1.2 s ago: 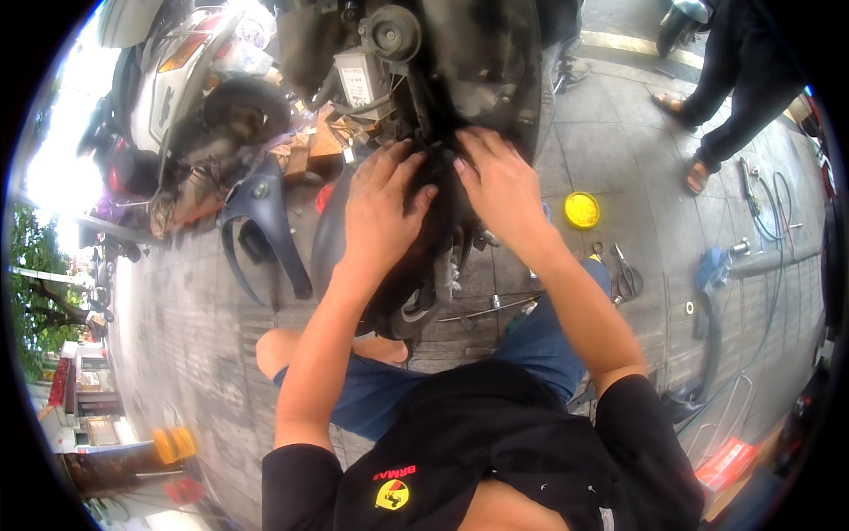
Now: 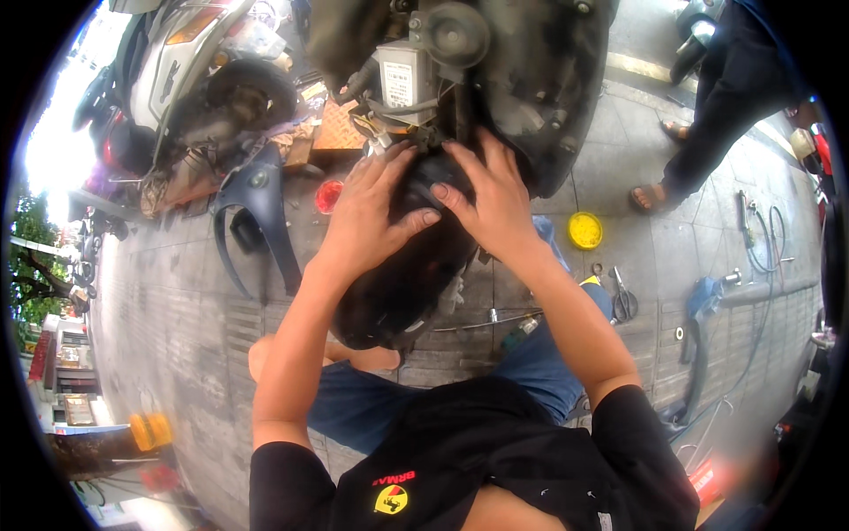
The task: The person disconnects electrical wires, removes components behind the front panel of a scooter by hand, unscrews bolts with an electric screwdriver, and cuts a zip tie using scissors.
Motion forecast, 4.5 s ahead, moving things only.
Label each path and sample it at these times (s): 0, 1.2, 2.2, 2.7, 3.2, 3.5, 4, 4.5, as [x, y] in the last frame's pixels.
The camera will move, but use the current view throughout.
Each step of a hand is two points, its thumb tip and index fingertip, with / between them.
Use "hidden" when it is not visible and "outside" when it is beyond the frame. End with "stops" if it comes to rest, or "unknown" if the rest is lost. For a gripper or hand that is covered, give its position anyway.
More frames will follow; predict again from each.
left hand: [434, 212]/[412, 154] [267, 319]/[268, 310] [289, 294]/[300, 289] [483, 324]/[482, 327] [518, 316]/[513, 294] [525, 300]/[530, 291] [514, 323]/[519, 326] [444, 348]/[452, 368]
right hand: [436, 193]/[455, 147] [476, 163]/[475, 138] [568, 275]/[575, 260] [533, 278]/[536, 267] [569, 254]/[574, 235] [552, 234]/[559, 223] [449, 382]/[440, 352] [422, 327]/[425, 326]

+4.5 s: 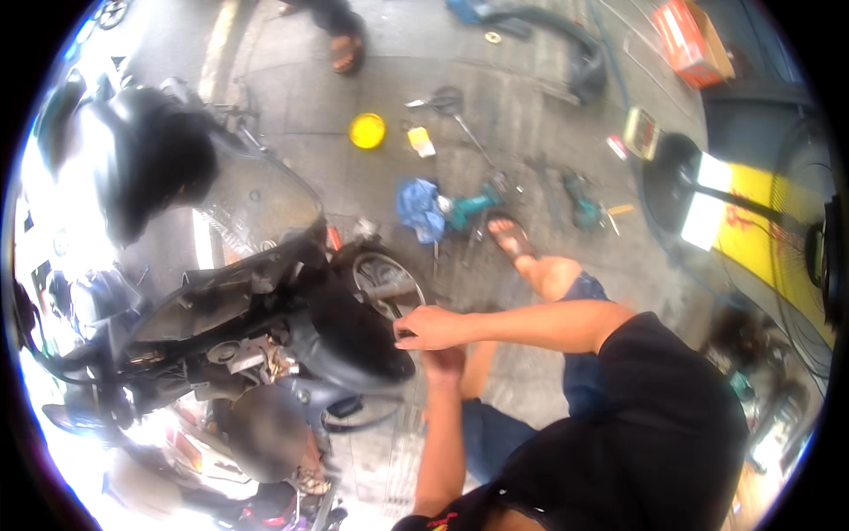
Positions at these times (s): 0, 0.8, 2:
left hand: [426, 319]/[444, 314] [359, 357]/[361, 344] [344, 210]/[361, 228]
right hand: [403, 340]/[406, 332] [662, 166]/[656, 169] [482, 8]/[482, 8]

